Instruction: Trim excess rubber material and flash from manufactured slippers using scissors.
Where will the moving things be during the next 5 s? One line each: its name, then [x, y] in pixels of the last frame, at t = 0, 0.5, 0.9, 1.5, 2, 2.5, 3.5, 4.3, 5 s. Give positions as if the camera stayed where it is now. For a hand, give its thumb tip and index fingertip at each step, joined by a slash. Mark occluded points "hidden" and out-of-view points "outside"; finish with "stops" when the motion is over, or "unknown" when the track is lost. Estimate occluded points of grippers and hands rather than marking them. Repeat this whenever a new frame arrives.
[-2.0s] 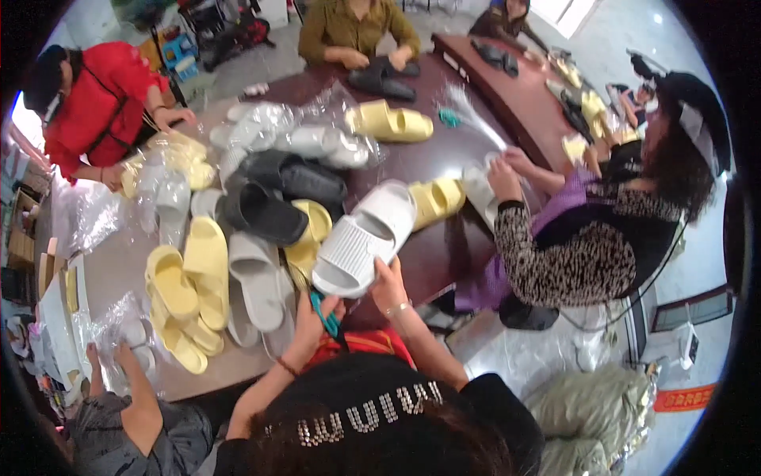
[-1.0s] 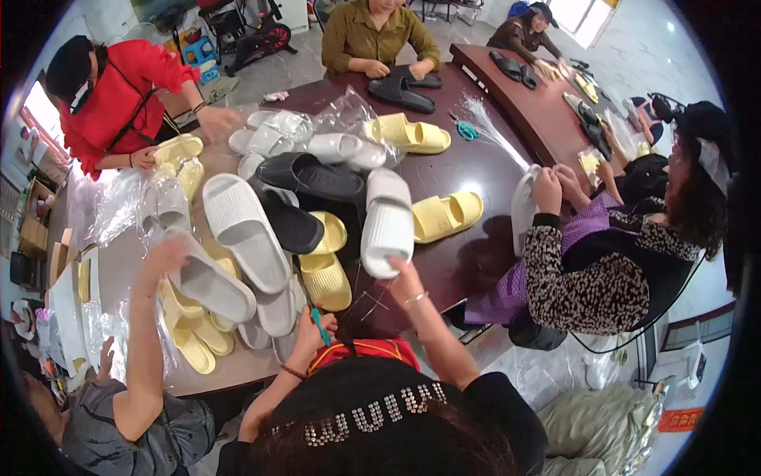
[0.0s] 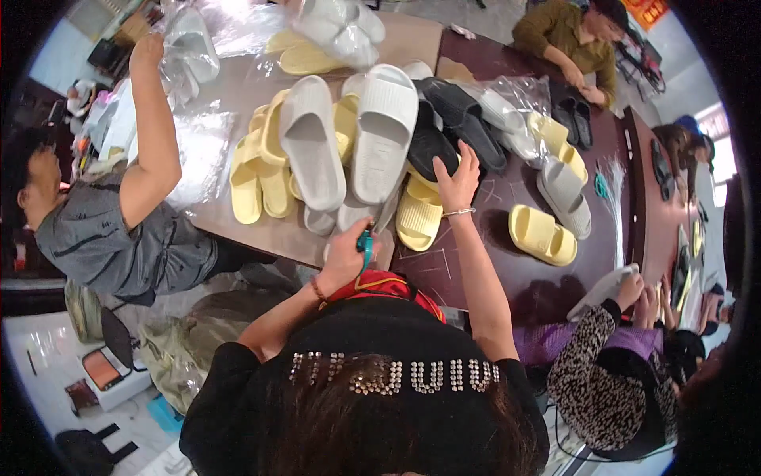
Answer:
teal-handled scissors: [366, 243] [295, 135] [274, 120] [367, 152] [436, 179] [446, 198] [460, 221] [450, 245] [471, 259]
light gray ribbed slipper: [384, 131] [403, 129] [368, 133] [472, 199] [493, 245] [473, 252] [508, 254] [532, 244] [531, 261]
light gray ribbed slipper: [313, 143] [313, 143] [312, 132] [410, 181] [452, 225] [444, 218] [473, 234] [488, 210] [477, 218]
left hand: [374, 243]/[370, 222] [309, 132]/[295, 108] [284, 127]/[273, 102] [374, 162]/[369, 128] [436, 191]/[439, 161] [435, 206]/[447, 182] [454, 232]/[457, 210] [464, 246]/[471, 234] [490, 259]/[494, 258]
right hand: [433, 161]/[458, 143] [417, 142]/[442, 125] [380, 141]/[405, 121] [472, 217]/[469, 204] [492, 261]/[495, 250] [472, 270]/[479, 262] [481, 244]/[504, 245] [484, 240]/[514, 231] [477, 254]/[498, 243]

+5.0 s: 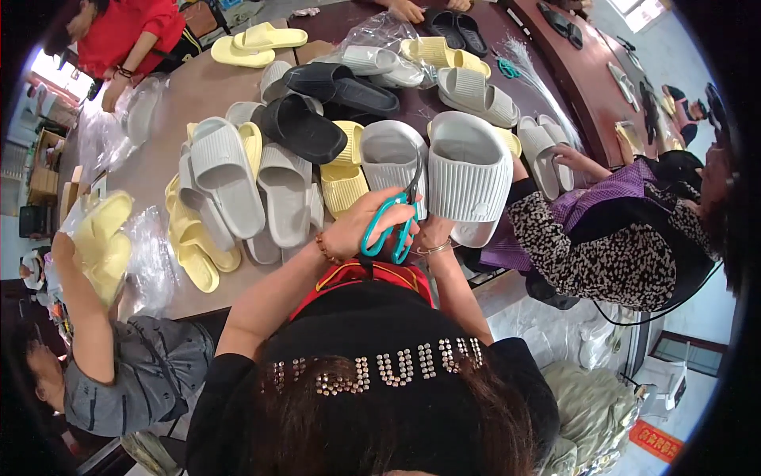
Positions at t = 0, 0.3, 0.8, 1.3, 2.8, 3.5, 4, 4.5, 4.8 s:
teal-handled scissors: [395, 219] [384, 192] [345, 162] [309, 157] [180, 124] [200, 204] [231, 214] [323, 217] [329, 220]
light gray ribbed slipper: [470, 178] [461, 185] [432, 164] [432, 158] [397, 173] [380, 198] [451, 147] [442, 127] [442, 129]
light gray ribbed slipper: [394, 170] [391, 186] [365, 188] [374, 185] [281, 82] [279, 174] [327, 161] [384, 156] [392, 155]
left hand: [410, 209]/[420, 203] [400, 184]/[407, 172] [348, 151]/[356, 137] [322, 143]/[310, 126] [189, 109]/[170, 108] [205, 192]/[193, 180] [237, 207]/[236, 200] [324, 201]/[315, 190] [344, 212]/[332, 196]
right hand: [413, 203]/[428, 181] [408, 210]/[423, 187] [392, 201]/[399, 175] [408, 190]/[410, 173] [314, 228]/[313, 217] [392, 215]/[399, 207] [428, 179]/[444, 161] [399, 182]/[422, 154] [409, 196]/[405, 166]

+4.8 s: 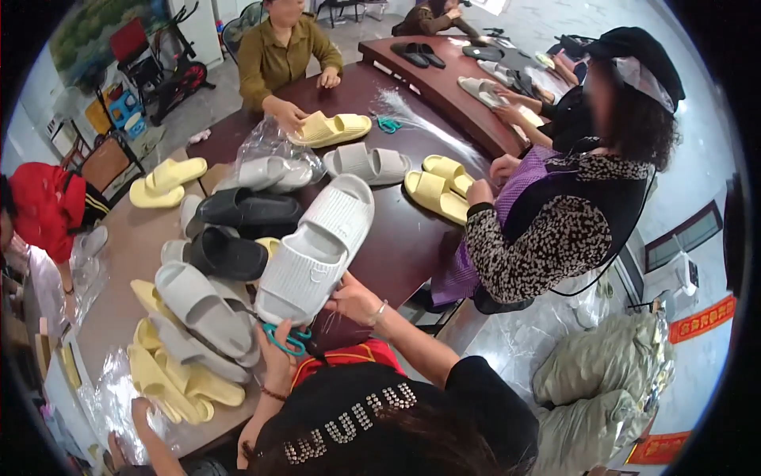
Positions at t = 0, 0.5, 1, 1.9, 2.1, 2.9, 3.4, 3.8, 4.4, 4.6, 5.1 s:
teal-handled scissors: [281, 334] [285, 348] [275, 358] [190, 364] [186, 374] [241, 315] [296, 278] [300, 282] [283, 284] [280, 284] [274, 275]
light gray ribbed slipper: [333, 228] [378, 218] [402, 165] stops
light gray ribbed slipper: [303, 268] [354, 239] [386, 189] stops
light gray ribbed slipper: [204, 308] [204, 308] [204, 308] [221, 296] [203, 306] [301, 278] [341, 292] [343, 291] [347, 284] [355, 276] [362, 259]
light gray ribbed slipper: [196, 350] [196, 350] [196, 350] [196, 350] [190, 342] [275, 296] [312, 284] [307, 284] [308, 291] [307, 294] [315, 282]
left hand: [289, 324]/[276, 313] [289, 337]/[281, 328] [277, 347]/[266, 339] [197, 355]/[182, 352] [184, 365]/[170, 364] [242, 312]/[225, 292] [300, 286]/[307, 267] [303, 293]/[309, 272] [290, 296]/[289, 268] [288, 299]/[278, 269] [283, 288]/[263, 259]
right hand: [335, 291]/[324, 264] [380, 239]/[373, 231] [329, 295]/[321, 292] [260, 303]/[257, 285] [221, 307]/[226, 295] [308, 281]/[305, 274] [349, 295]/[352, 288] [341, 297]/[344, 292] [350, 266]/[332, 271] [360, 265]/[343, 267] [331, 277]/[337, 254]

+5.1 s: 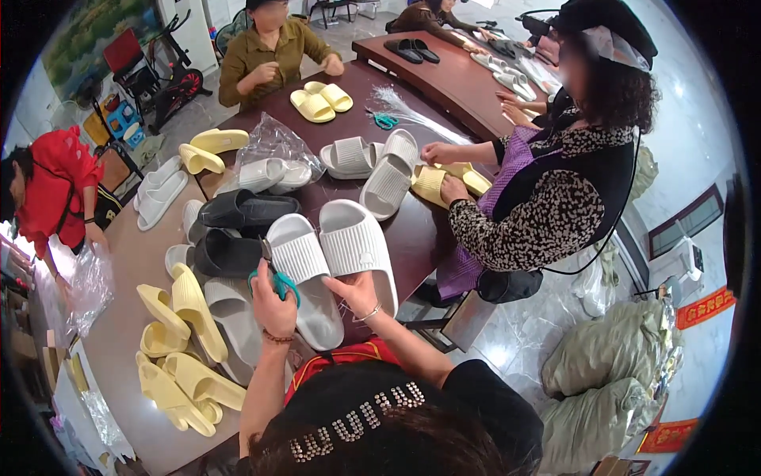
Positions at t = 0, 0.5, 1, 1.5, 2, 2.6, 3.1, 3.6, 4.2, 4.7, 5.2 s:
teal-handled scissors: [274, 276] [266, 297] [260, 289] [276, 300] [301, 317] [257, 317] [264, 324] [302, 336] [317, 341] [271, 345] [265, 345]
light gray ribbed slipper: [358, 256] [343, 266] [326, 266] [351, 254] [367, 250] [341, 266] [350, 276] [339, 272] [338, 280] [332, 269] [312, 270]
light gray ribbed slipper: [304, 280] [291, 292] [285, 287] [316, 277] [325, 285] [298, 305] [312, 298] [309, 299] [296, 316] [313, 311] [305, 319]
left hand: [283, 289]/[262, 261] [273, 306]/[254, 281] [270, 294]/[247, 276] [296, 306]/[269, 279] [311, 312]/[308, 291] [271, 300]/[250, 281] [279, 320]/[258, 300] [312, 334]/[310, 308] [317, 337]/[329, 319] [278, 337]/[273, 315] [274, 336]/[261, 318]
right hand: [329, 275]/[335, 253] [333, 286]/[333, 275] [330, 287]/[337, 260] [342, 265]/[349, 247] [350, 277]/[356, 260] [339, 283]/[343, 264] [340, 284]/[352, 261] [340, 284]/[348, 264] [344, 302]/[344, 286] [343, 287]/[347, 266] [344, 290]/[345, 262]

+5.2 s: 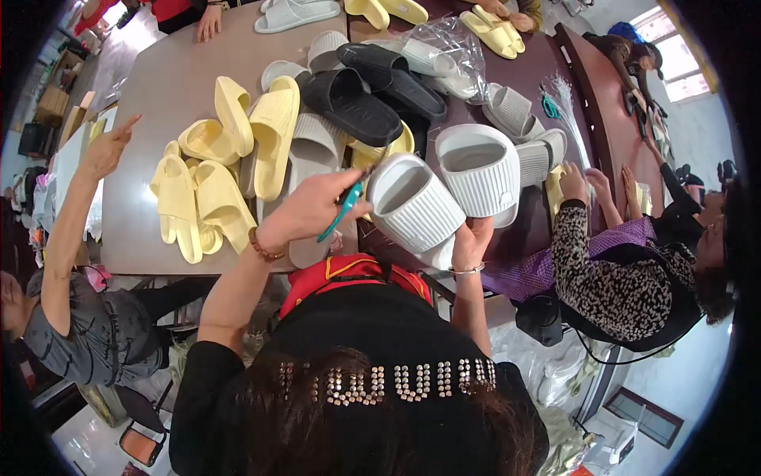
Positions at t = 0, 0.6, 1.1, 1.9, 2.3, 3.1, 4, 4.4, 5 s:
teal-handled scissors: [347, 205] [308, 201] [301, 231] [260, 194] [268, 196] [266, 196] [285, 152] [321, 150] [263, 183]
light gray ribbed slipper: [478, 174] [498, 149] [511, 113] stops
light gray ribbed slipper: [415, 211] [449, 175] [525, 132] stops
black ribbed slipper: [351, 107] [351, 107] [351, 107] [331, 185] [323, 190] [333, 188] [342, 207] [353, 215] [436, 196]
black ribbed slipper: [392, 80] [392, 80] [392, 80] [392, 80] [381, 118] [395, 140] [401, 159] [397, 164] [483, 189]
left hand: [367, 202]/[363, 176] [324, 194]/[320, 176] [314, 220]/[303, 205] [267, 179]/[255, 167] [279, 185]/[267, 177] [276, 184]/[266, 168] [297, 137]/[288, 118] [330, 147]/[317, 127] [280, 182]/[274, 155]
right hand: [455, 213]/[470, 191] [481, 161]/[481, 155] [495, 61]/[491, 59] [393, 212]/[385, 181] [389, 171]/[389, 143] [383, 188]/[385, 162] [395, 210]/[394, 183] [391, 212]/[386, 190] [462, 199]/[471, 189]

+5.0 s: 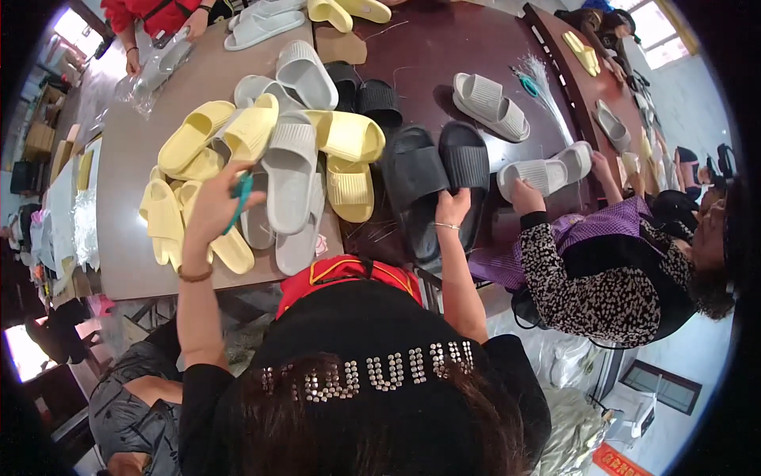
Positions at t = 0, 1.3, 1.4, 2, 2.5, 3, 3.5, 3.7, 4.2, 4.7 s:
teal-handled scissors: [240, 196] [331, 206] [325, 203] [357, 208] [289, 232] [266, 237] [270, 230] [250, 206] [290, 171] [279, 165]
black ribbed slipper: [415, 190] [405, 223] [405, 218] [422, 183] [528, 85] [468, 54] stops
black ribbed slipper: [465, 178] [456, 169] [463, 167] [462, 153] [547, 83] [491, 71] stops
yellow ribbed slipper: [250, 133] [250, 133] [250, 133] [250, 133] [250, 133] [319, 95] [369, 102] [392, 153] [383, 141] [381, 150]
yellow ribbed slipper: [196, 136] [196, 136] [196, 136] [196, 136] [196, 136] [196, 136] [278, 59] [308, 136] [332, 160] [320, 162]
left hand: [256, 194]/[248, 168] [354, 211]/[347, 193] [349, 205]/[342, 188] [361, 189]/[356, 189] [301, 211]/[299, 193] [277, 224]/[266, 209] [282, 217]/[269, 203] [267, 198]/[253, 185] [307, 172]/[292, 153] [290, 168]/[279, 157]
right hand: [445, 190]/[454, 179] [444, 220]/[451, 210] [446, 219]/[454, 208] [389, 221]/[410, 202] [492, 102]/[494, 97] [356, 96]/[375, 76] [400, 106]/[406, 87] [429, 155]/[417, 131] [404, 146]/[378, 132] [402, 162]/[413, 152]

